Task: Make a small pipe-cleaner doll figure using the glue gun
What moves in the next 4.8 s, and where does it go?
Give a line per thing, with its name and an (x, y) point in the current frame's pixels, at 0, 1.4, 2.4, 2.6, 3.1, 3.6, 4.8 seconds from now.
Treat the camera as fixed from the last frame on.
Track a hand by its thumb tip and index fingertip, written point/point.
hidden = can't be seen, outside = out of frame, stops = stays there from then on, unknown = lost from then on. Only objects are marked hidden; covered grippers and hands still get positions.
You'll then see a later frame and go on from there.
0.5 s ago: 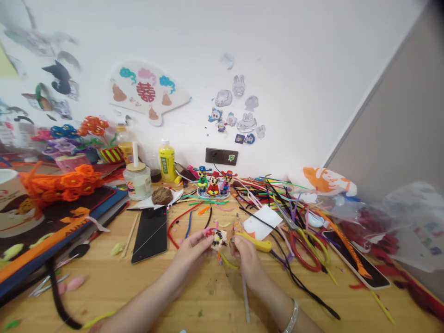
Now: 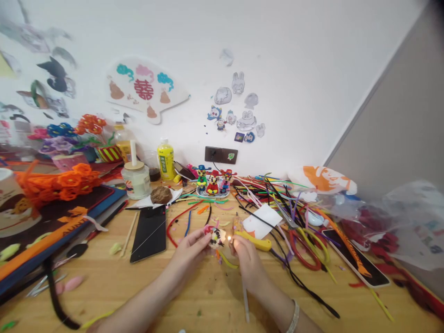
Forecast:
small pipe-cleaner doll head: (216, 238) (217, 235) (218, 236) (212, 230) (212, 231) (217, 235) (219, 238)
small yellowish lighter: (232, 244) (231, 247) (239, 241) (252, 230) (241, 231) (232, 242) hidden
left hand: (215, 234)/(217, 231) (215, 234)/(218, 236) (215, 235)/(216, 242) (208, 229)/(210, 238) (206, 229)/(210, 237) (214, 232)/(213, 237) (215, 234)/(208, 248)
right hand: (236, 241)/(235, 255) (234, 244)/(231, 257) (225, 241)/(227, 246) (242, 226)/(240, 234) (232, 236)/(233, 229) (236, 241)/(235, 254) (235, 242)/(233, 253)

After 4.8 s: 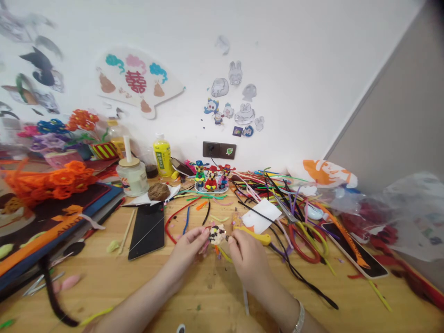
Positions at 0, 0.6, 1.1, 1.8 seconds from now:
small pipe-cleaner doll head: (217, 234) (214, 233) (195, 238) (189, 249)
left hand: (213, 230)/(206, 244) (211, 228)/(209, 240) (202, 226)/(203, 217) (199, 224)/(200, 223)
right hand: (233, 238)/(232, 249) (237, 230)/(237, 242) (234, 228)/(234, 242) (243, 262)/(246, 258)

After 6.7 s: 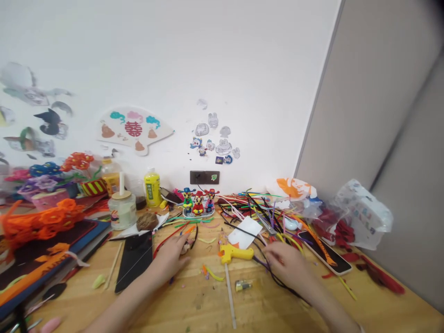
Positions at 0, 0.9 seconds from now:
right hand: (268, 253)/(262, 257) (260, 223)/(259, 226)

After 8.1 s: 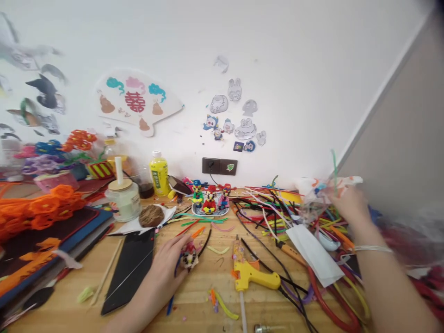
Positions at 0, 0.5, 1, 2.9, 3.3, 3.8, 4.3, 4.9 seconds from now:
clear plastic bag: (319, 199) (318, 189) stops
right hand: (329, 190)/(337, 190) (277, 221)/(270, 221) (294, 225)/(285, 228) (296, 224)/(296, 228) (291, 213)/(297, 219) (295, 195)/(298, 199) (299, 199)/(299, 201) (302, 210)/(308, 218)

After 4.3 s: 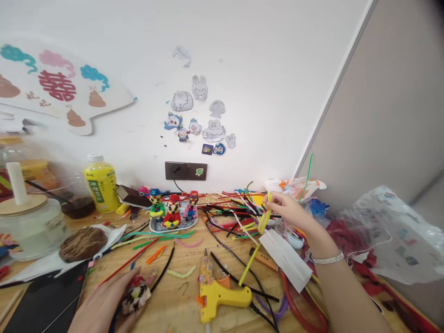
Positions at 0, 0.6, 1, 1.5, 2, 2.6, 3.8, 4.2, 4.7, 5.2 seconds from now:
small pipe-cleaner doll head: (136, 296) (136, 298) (134, 300) (134, 300) (135, 299) (135, 298) (121, 315) (132, 291) (143, 241) (142, 246)
long yellow pipe cleaners: (262, 227) (262, 232) (252, 239) (258, 231) (250, 244) (244, 261) (245, 182) (272, 280) (293, 273) (300, 285)
left hand: (134, 305)/(137, 274) (138, 307)/(139, 273) (139, 303)/(140, 272) (140, 306)/(141, 272) (140, 305)/(141, 272) (140, 305)/(141, 274) (172, 271)/(178, 235) (131, 296)/(154, 262) (143, 247)/(153, 230) (151, 233)/(153, 231)
right hand: (267, 204)/(267, 206) (270, 216)/(275, 223) (252, 230)/(254, 236) (282, 187)/(278, 188) (275, 208)/(278, 216) (250, 273)/(239, 273) (259, 143)/(246, 155) (271, 242)/(258, 248) (291, 251)/(283, 255) (298, 251)/(289, 256)

